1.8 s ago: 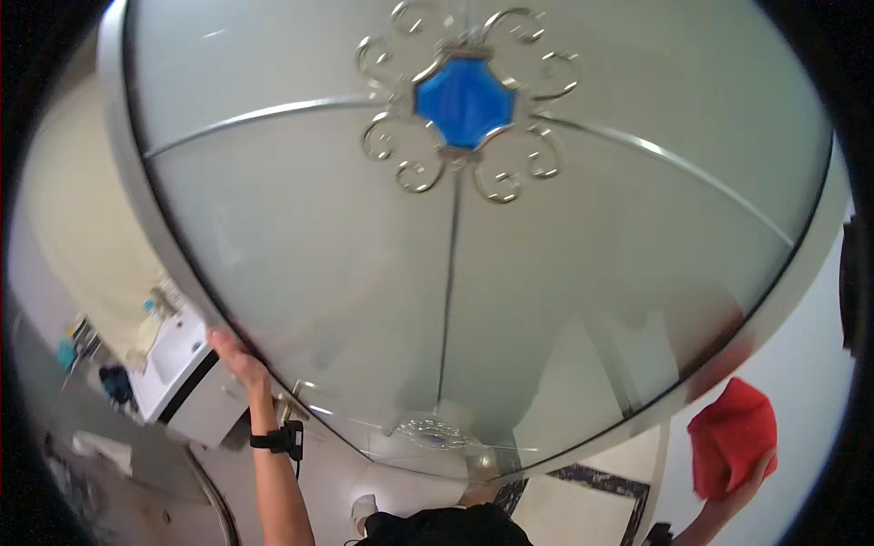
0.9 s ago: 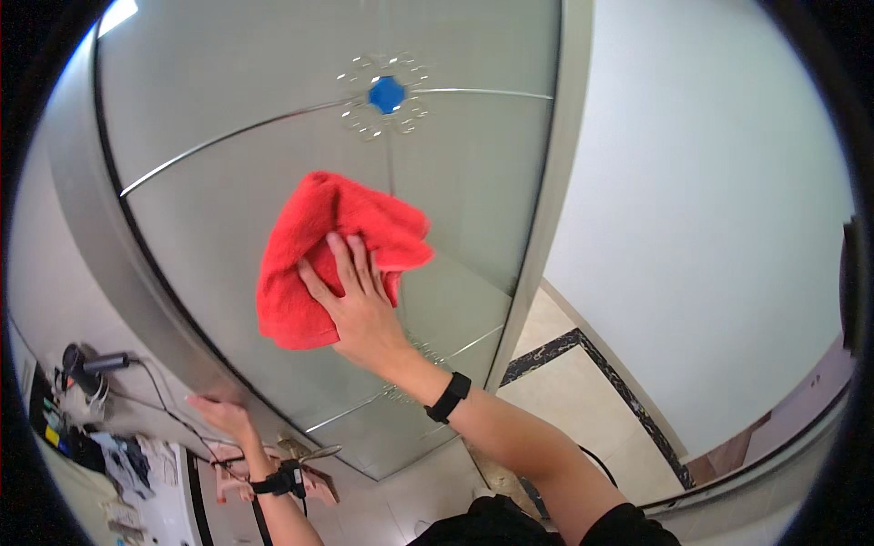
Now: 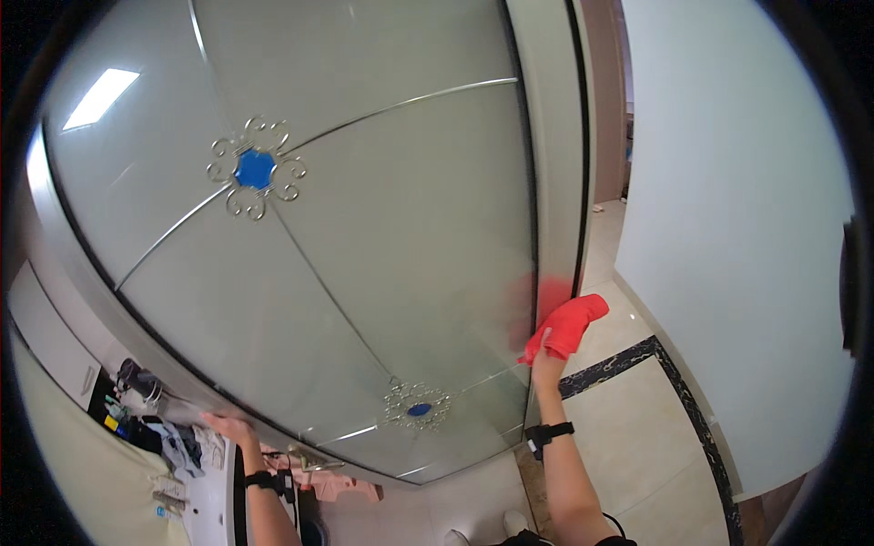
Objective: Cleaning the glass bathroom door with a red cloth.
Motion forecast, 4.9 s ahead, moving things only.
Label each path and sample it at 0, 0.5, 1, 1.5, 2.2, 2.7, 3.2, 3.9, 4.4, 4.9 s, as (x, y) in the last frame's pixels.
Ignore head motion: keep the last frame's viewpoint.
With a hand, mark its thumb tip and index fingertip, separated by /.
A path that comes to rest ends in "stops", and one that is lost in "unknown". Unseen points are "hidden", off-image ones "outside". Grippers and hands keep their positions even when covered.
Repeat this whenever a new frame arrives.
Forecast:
red cloth: (567, 325) (401, 218) (182, 352) (422, 233) (560, 373) (472, 235) (170, 358) (333, 296) (571, 248) (537, 368)
left hand: (205, 416)/(204, 408) (221, 410)/(243, 416) (236, 398)/(256, 400) (225, 399)/(248, 399) (209, 413)/(216, 393) (221, 418)/(224, 407) (253, 393)/(256, 386) (228, 405)/(249, 390) (213, 427)/(228, 425) (210, 421)/(213, 411)
right hand: (545, 329)/(554, 327) (343, 255)/(403, 205) (200, 396)/(168, 361) (408, 277)/(403, 240) (543, 371)/(554, 366) (412, 264)/(443, 235) (187, 400)/(161, 369) (331, 336)/(322, 303) (530, 269)/(556, 242) (512, 358)/(506, 374)

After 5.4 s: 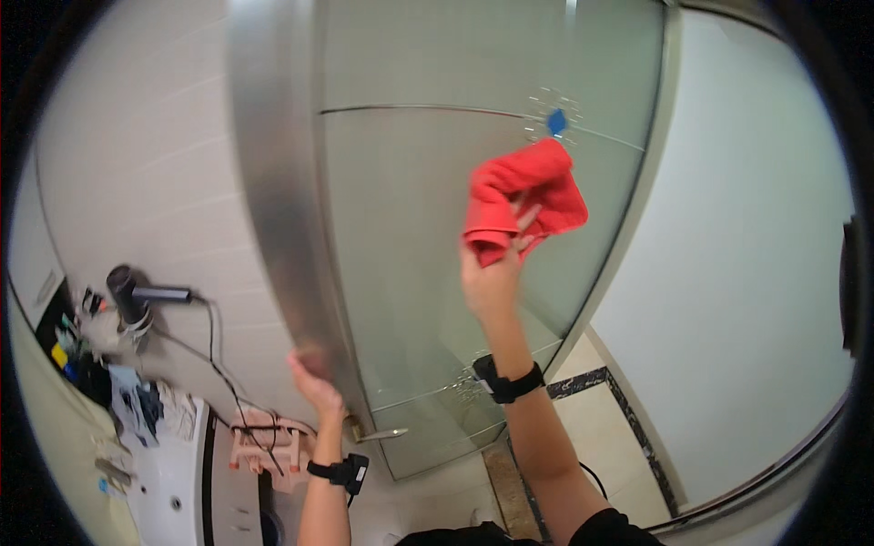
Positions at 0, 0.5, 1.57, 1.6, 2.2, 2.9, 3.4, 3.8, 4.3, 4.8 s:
red cloth: (524, 198) (324, 316) (617, 255) (617, 269) (590, 252) (389, 328) (575, 264) (580, 323) (533, 350) (335, 278)
left hand: (286, 358)/(312, 353) (253, 344)/(304, 319) (265, 349)/(282, 362) (268, 349)/(285, 362) (310, 345)/(310, 346) (311, 339)/(317, 332) (286, 346)/(297, 352) (254, 366)/(258, 356) (269, 359)/(275, 353) (283, 363)/(298, 339)
right hand: (461, 234)/(505, 197) (319, 370)/(308, 326) (591, 267)/(614, 256) (592, 277)/(613, 268) (553, 248)/(559, 254) (361, 362)/(367, 329) (544, 276)/(570, 258) (556, 327)/(563, 317) (507, 352)/(508, 352) (298, 339)/(303, 287)

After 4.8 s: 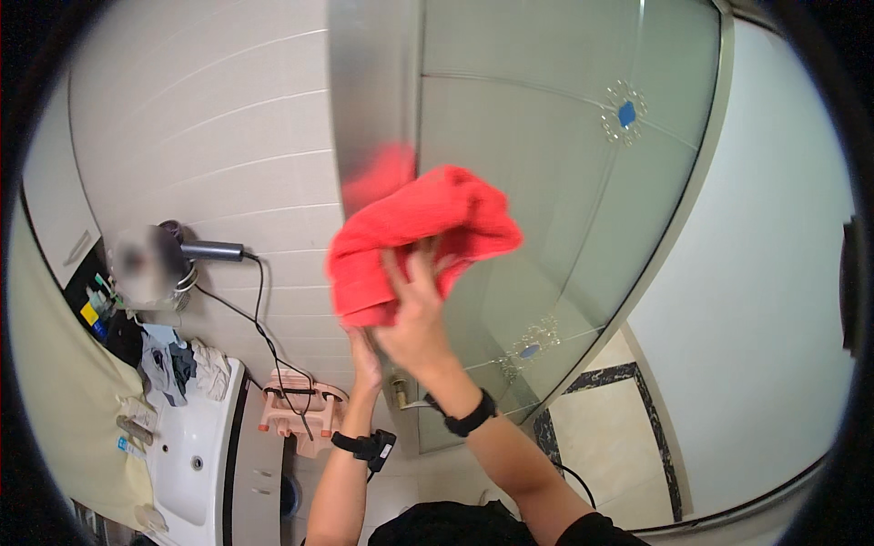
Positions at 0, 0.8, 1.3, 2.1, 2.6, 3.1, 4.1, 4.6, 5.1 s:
red cloth: (417, 239) (596, 238) (611, 323) (577, 226) (395, 283) (626, 235) (549, 358) (474, 297) (431, 396)
left hand: (343, 322)/(357, 300) (333, 330)/(352, 314) (319, 339)/(325, 336) (382, 343)/(380, 336) (386, 331)/(376, 323) (359, 335)/(363, 345) (343, 340)/(350, 338) (335, 347)/(392, 340) (333, 339)/(390, 337)
right hand: (371, 296)/(384, 244) (571, 258)/(588, 236) (597, 316)/(597, 318) (518, 248)/(555, 226) (369, 326)/(367, 290) (592, 244)/(616, 230) (546, 348)/(532, 364) (423, 322)/(440, 305) (396, 417)/(413, 394)

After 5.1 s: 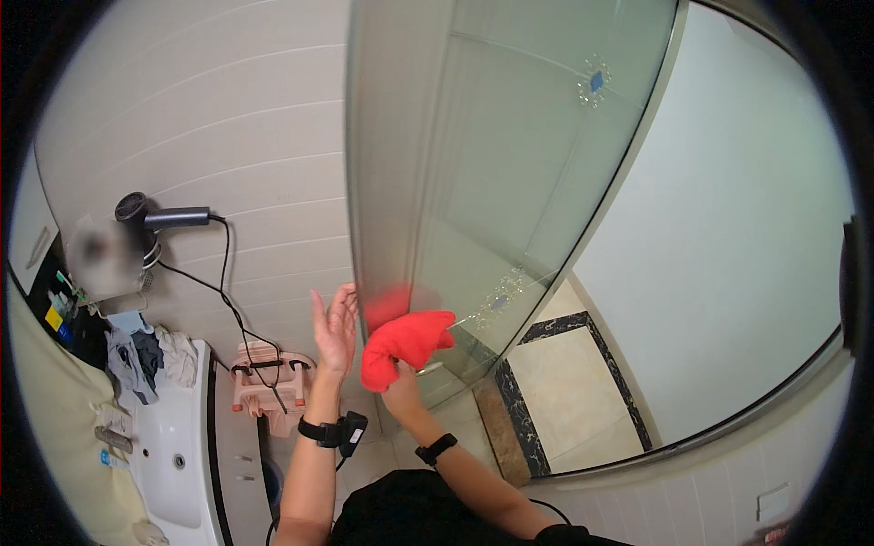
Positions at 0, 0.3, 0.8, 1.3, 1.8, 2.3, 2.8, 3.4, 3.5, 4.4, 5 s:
red cloth: (404, 344) (448, 275) (551, 191) (556, 261) (455, 301) (436, 233) (492, 183) (586, 219) (586, 218) (378, 198) (476, 222)
left hand: (311, 292)/(364, 286) (334, 293)/(331, 276) (335, 290)/(315, 289) (346, 282)/(328, 282) (352, 287)/(353, 276) (348, 296)/(371, 297) (316, 287)/(332, 283) (278, 293)/(300, 297) (281, 288)/(301, 293) (322, 269)/(351, 256) (310, 279)/(326, 270)
right hand: (373, 370)/(386, 345) (415, 297)/(432, 272) (530, 193)/(535, 192) (551, 251)/(543, 258) (425, 309)/(426, 305) (372, 269)/(409, 229) (452, 203)/(488, 168) (569, 212)/(569, 216) (569, 213)/(569, 216) (320, 249)/(337, 205) (437, 239)/(471, 213)

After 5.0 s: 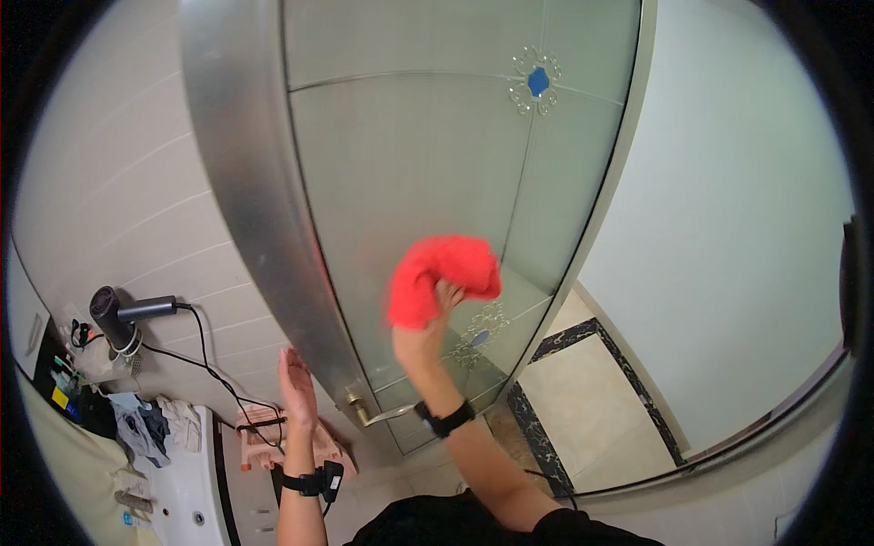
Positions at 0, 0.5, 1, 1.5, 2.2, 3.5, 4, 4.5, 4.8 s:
red cloth: (441, 274) (562, 233) (510, 327) (408, 368) (408, 243) (454, 358) (371, 384) (462, 234) (564, 235)
left hand: (279, 355)/(296, 340) (273, 362)/(280, 353) (283, 359)/(284, 349) (279, 362)/(313, 334) (276, 357)/(306, 344) (281, 357)/(298, 338) (301, 388)/(338, 373) (285, 382)/(303, 365) (277, 389)/(283, 367)
right hand: (400, 299)/(433, 267) (543, 236)/(542, 241) (504, 319)/(505, 322) (378, 378)/(380, 381) (361, 273)/(387, 239) (432, 361)/(435, 355) (328, 396)/(336, 396) (413, 261)/(455, 228) (539, 233)/(552, 229)

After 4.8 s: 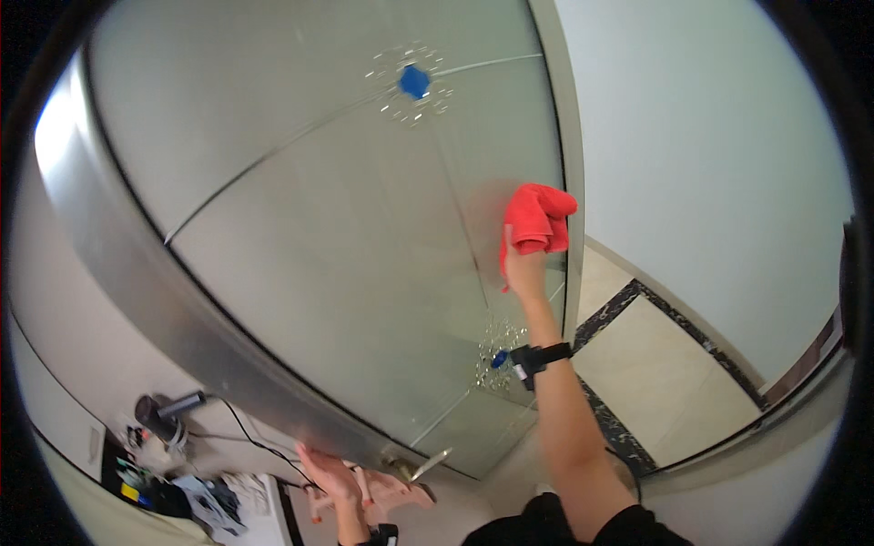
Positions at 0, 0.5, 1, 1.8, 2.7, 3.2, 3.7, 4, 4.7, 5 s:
red cloth: (538, 220) (555, 274) (390, 347) (401, 439) (546, 254) (486, 369) (322, 387) (324, 359) (535, 232) (566, 267)
left hand: (299, 449)/(304, 428) (296, 442)/(294, 421) (312, 438)/(324, 413) (300, 428)/(334, 407) (298, 432)/(302, 414) (315, 428)/(318, 414) (314, 427)/(343, 408) (313, 427)/(340, 406) (312, 443)/(311, 425) (309, 438)/(306, 430)
right hand: (509, 229)/(524, 217) (535, 276)/(539, 274) (354, 390)/(360, 376) (376, 457)/(383, 443) (528, 260)/(534, 265) (462, 372)/(476, 365) (293, 420)/(303, 409) (296, 382)/(309, 365) (508, 239)/(522, 231) (546, 272)/(552, 277)

